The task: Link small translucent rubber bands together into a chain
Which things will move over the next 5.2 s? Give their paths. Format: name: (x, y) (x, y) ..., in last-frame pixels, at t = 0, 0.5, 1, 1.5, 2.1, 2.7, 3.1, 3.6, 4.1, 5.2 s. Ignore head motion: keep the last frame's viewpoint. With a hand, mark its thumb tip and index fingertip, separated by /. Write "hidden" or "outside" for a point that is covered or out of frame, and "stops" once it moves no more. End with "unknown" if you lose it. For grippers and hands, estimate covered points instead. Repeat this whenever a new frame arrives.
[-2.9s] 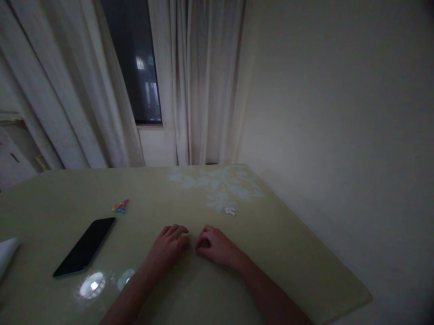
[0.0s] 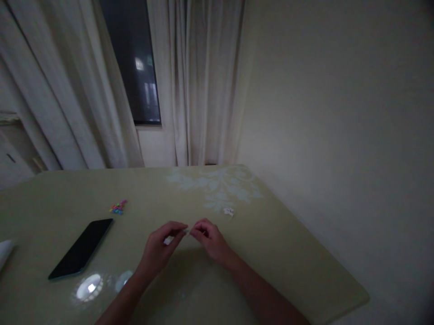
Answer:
bunch of translucent rubber bands: (188, 231) (180, 225) (189, 234) (180, 227) (181, 230) (182, 232) (190, 238) stops
right hand: (190, 233)/(191, 236) (192, 241)/(190, 240) (191, 232)/(191, 235) (175, 274)/(175, 265) (180, 264)/(183, 260) (187, 256)/(188, 254) (192, 236)/(193, 242) (206, 230)/(206, 228) (207, 227)/(206, 228) (209, 233)/(207, 234)

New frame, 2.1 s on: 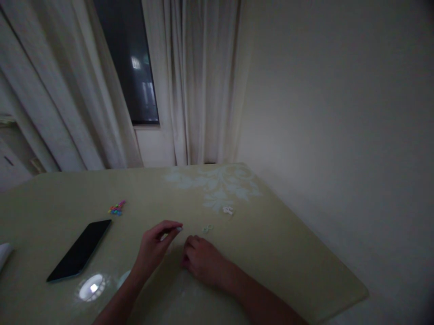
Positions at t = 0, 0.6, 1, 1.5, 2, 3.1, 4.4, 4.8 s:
bunch of translucent rubber bands: (180, 229) (181, 231) (189, 237) (188, 235) (188, 236) (189, 236) stops
left hand: (179, 229)/(181, 228) (180, 230)/(183, 229) (188, 237)/(191, 235) (186, 235)/(190, 233) (186, 235)/(190, 235) (188, 236)/(191, 234) stops
right hand: (180, 264)/(183, 260) (187, 255)/(187, 253) (192, 236)/(193, 241) (206, 229)/(206, 227) (206, 226)/(205, 227) (208, 232)/(207, 233) (211, 225)/(211, 223) (214, 229)/(213, 231)

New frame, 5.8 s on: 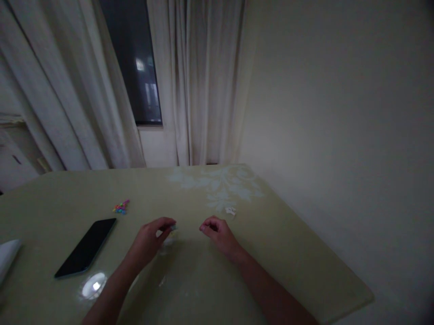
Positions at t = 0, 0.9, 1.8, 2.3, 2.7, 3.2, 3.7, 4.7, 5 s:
bunch of small white clips: (231, 210) (231, 210) (197, 234) (197, 237) (197, 241) (197, 242) (196, 242) (198, 243) (228, 212)
bunch of translucent rubber bands: (173, 229) (172, 243) (193, 243) (193, 247) (194, 249) (193, 249) (194, 249) (192, 248) hidden
left hand: (173, 230)/(177, 227) (170, 239)/(176, 246) (193, 251)/(194, 222) (191, 252)/(196, 233) (191, 253)/(195, 234) (192, 253)/(194, 233) (194, 254)/(195, 233) (187, 247)/(193, 232) (187, 245)/(192, 233)
right hand: (199, 228)/(202, 232) (212, 216)/(213, 218) (199, 252)/(194, 231) (199, 254)/(192, 236) (200, 257)/(193, 237) (198, 255)/(193, 235) (199, 254)/(193, 234) (197, 253)/(193, 234) (227, 218)/(225, 209)

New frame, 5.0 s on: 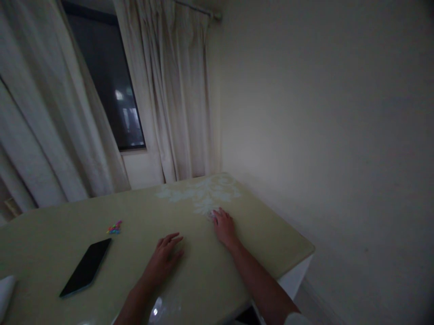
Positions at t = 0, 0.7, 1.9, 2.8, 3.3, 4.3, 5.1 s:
right hand: (213, 220)/(211, 213) (198, 239)/(193, 235) stops

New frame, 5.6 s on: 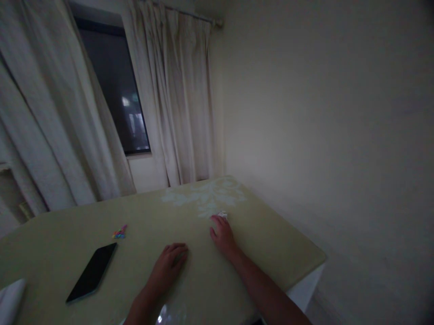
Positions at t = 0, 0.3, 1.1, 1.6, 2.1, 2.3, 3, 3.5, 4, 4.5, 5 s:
bunch of small white clips: (223, 215) (223, 215) (189, 244) (190, 252) stops
bunch of translucent rubber bands: hidden hidden (184, 255) (188, 261) stops
left hand: (186, 254)/(189, 250) (186, 254)/(189, 250) (187, 259)/(185, 240) (189, 267)/(185, 246) stops
right hand: (212, 230)/(209, 218) (218, 230)/(216, 215) (191, 262)/(182, 257) (189, 273)/(189, 240) (190, 277)/(188, 242) stops

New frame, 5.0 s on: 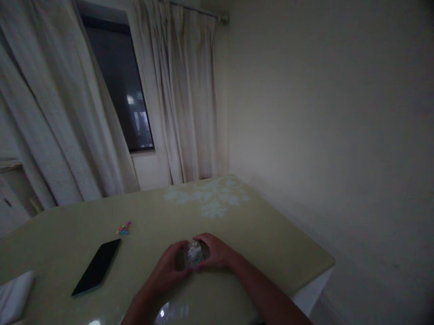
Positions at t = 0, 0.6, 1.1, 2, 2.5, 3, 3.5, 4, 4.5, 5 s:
bunch of small white clips: (195, 252) (195, 252) (194, 252) (195, 251) (195, 252) (195, 253) (196, 252) (221, 224) stops
bunch of translucent rubber bands: (193, 262) (193, 262) (193, 262) (194, 261) (193, 263) (193, 265) (193, 263) (192, 248) (186, 243) (186, 245)
right hand: (196, 276)/(192, 238) (196, 276)/(193, 238) (196, 276)/(192, 239) (196, 276)/(193, 240) (198, 279)/(193, 243) (197, 277)/(192, 242) (196, 276)/(193, 244) (216, 234)/(220, 222) (189, 257)/(189, 236) (184, 257)/(185, 239)

